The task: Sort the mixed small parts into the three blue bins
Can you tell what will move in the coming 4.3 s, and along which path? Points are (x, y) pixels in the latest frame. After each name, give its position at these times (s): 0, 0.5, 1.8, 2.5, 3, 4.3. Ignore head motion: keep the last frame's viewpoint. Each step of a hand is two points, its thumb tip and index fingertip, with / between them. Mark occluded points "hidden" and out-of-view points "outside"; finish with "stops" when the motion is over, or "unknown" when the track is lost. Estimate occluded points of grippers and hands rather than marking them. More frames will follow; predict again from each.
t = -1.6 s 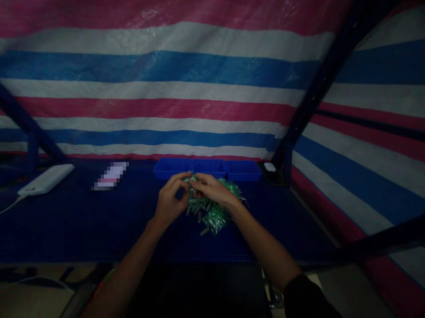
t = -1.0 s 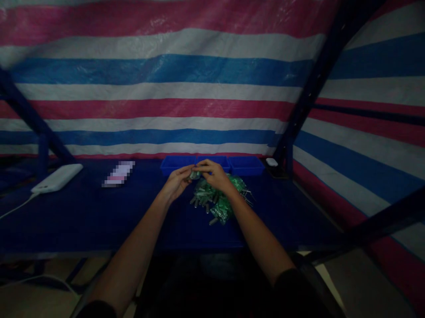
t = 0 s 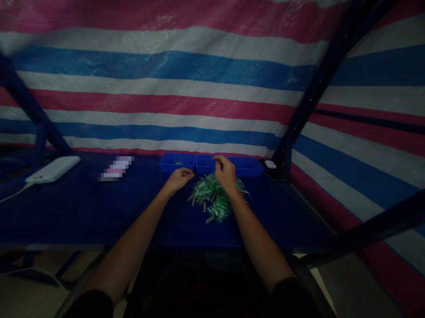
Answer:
small clear bag of green parts: hidden (194, 168) (176, 162) hidden hidden hidden
left hand: (196, 177)/(194, 176) (193, 172)/(189, 170) (202, 171)/(201, 172) (198, 165)/(199, 164) (196, 161)/(201, 166) (200, 172)/(199, 170)
right hand: (218, 163)/(210, 161) (213, 156)/(204, 170) (205, 184)/(210, 177) (209, 161)/(207, 163) (207, 167)/(205, 165) (207, 165)/(209, 161)

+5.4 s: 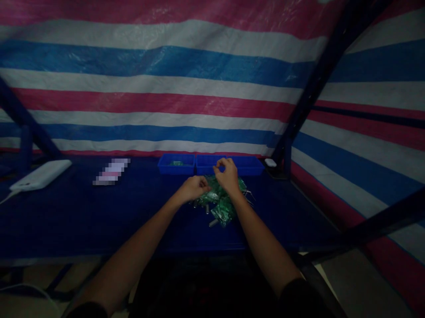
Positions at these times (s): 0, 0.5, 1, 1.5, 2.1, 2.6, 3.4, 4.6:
small clear bag of green parts: hidden (206, 165) (194, 164) hidden hidden hidden hidden hidden
left hand: (211, 187)/(206, 187) (207, 173)/(206, 171) (189, 160)/(188, 163) (209, 185)/(202, 182) (202, 174)/(203, 174) (194, 161)/(191, 166) (192, 163)/(194, 176) (205, 182)/(208, 179)
right hand: (217, 167)/(216, 167) (211, 160)/(210, 162) (208, 172)/(203, 169) (223, 163)/(224, 163) (207, 163)/(208, 173) (209, 168)/(203, 163) (202, 178)/(201, 176) (221, 167)/(219, 168)

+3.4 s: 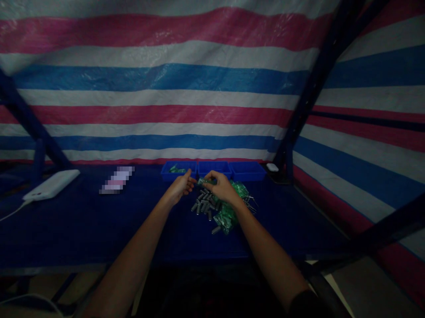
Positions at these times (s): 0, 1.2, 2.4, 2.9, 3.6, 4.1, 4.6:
small clear bag of green parts: hidden hidden hidden hidden (200, 172) (206, 175) (184, 163)
left hand: (194, 170)/(197, 183) (208, 189)/(211, 185) (200, 172)/(199, 177) (203, 180)/(206, 177) (199, 172)/(201, 176) (201, 173)/(206, 180) (183, 160)/(193, 170)
right hand: (204, 185)/(203, 182) (223, 173)/(221, 174) (212, 177)/(207, 177) (219, 181)/(220, 177) (207, 177)/(205, 178) (211, 177)/(205, 173) (225, 169)/(223, 167)

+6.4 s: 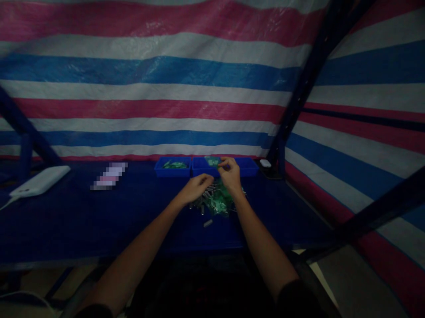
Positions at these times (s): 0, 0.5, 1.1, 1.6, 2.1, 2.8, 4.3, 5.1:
small clear bag of green parts: (213, 162) (205, 168) (191, 135) hidden hidden hidden hidden hidden
left hand: (212, 180)/(213, 182) (198, 171)/(203, 167) (215, 186)/(215, 184) (214, 189)/(214, 189) (199, 168)/(199, 170) (199, 167)/(203, 175) (240, 202)/(231, 191) (208, 178)/(208, 178)
right hand: (218, 167)/(219, 167) (213, 161)/(206, 169) (194, 142)/(195, 137) (226, 180)/(225, 178) (205, 178)/(200, 179) (209, 179)/(200, 170) (241, 168)/(241, 171) (215, 174)/(215, 168)

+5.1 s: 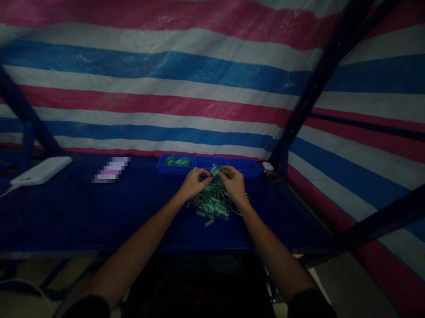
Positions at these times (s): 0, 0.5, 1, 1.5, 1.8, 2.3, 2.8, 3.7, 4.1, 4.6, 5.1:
small clear bag of green parts: (215, 171) (188, 151) hidden hidden hidden hidden hidden hidden hidden hidden hidden
small clear bag of green parts: hidden hidden (223, 199) (208, 166) (206, 165) (200, 171) hidden hidden hidden hidden hidden
small clear bag of green parts: hidden hidden (207, 207) (207, 207) (207, 207) (207, 207) (207, 207) (208, 162) (209, 163) (199, 168) (214, 163)
left hand: (210, 177)/(210, 177) (187, 155)/(187, 152) (196, 168)/(196, 164) (203, 167)/(203, 168) (201, 171)/(203, 171) (197, 162)/(199, 171) (170, 153)/(165, 155) (203, 161)/(200, 162) (202, 162)/(199, 164) (198, 165)/(196, 160) (206, 166)/(211, 173)
right hand: (218, 174)/(218, 168) (221, 179)/(217, 175) (227, 202)/(223, 189) (211, 166)/(208, 165) (210, 167)/(207, 173) (210, 174)/(203, 170) (223, 171)/(219, 171) (211, 167)/(211, 167) (212, 168)/(213, 173) (215, 169)/(209, 163) (217, 167)/(216, 160)

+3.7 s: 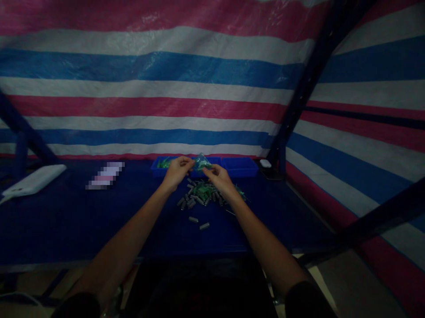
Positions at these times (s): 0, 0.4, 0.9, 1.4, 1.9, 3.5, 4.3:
small clear bag of green parts: (201, 163) (201, 164) (192, 170) (207, 163) (147, 150) hidden hidden
small clear bag of green parts: (204, 191) (204, 191) (204, 191) (204, 191) (204, 191) (204, 191) (193, 174)
left hand: (195, 162)/(193, 164) (195, 164)/(192, 166) (191, 166)/(189, 162) (198, 168)/(205, 175) (146, 151)/(145, 152) (165, 156)/(156, 156) (197, 175)/(192, 174)
right hand: (204, 168)/(205, 168) (205, 169)/(207, 174) (209, 169)/(202, 164) (210, 168)/(209, 161) (208, 172)/(208, 157) (202, 177)/(204, 173) (216, 164)/(217, 174)

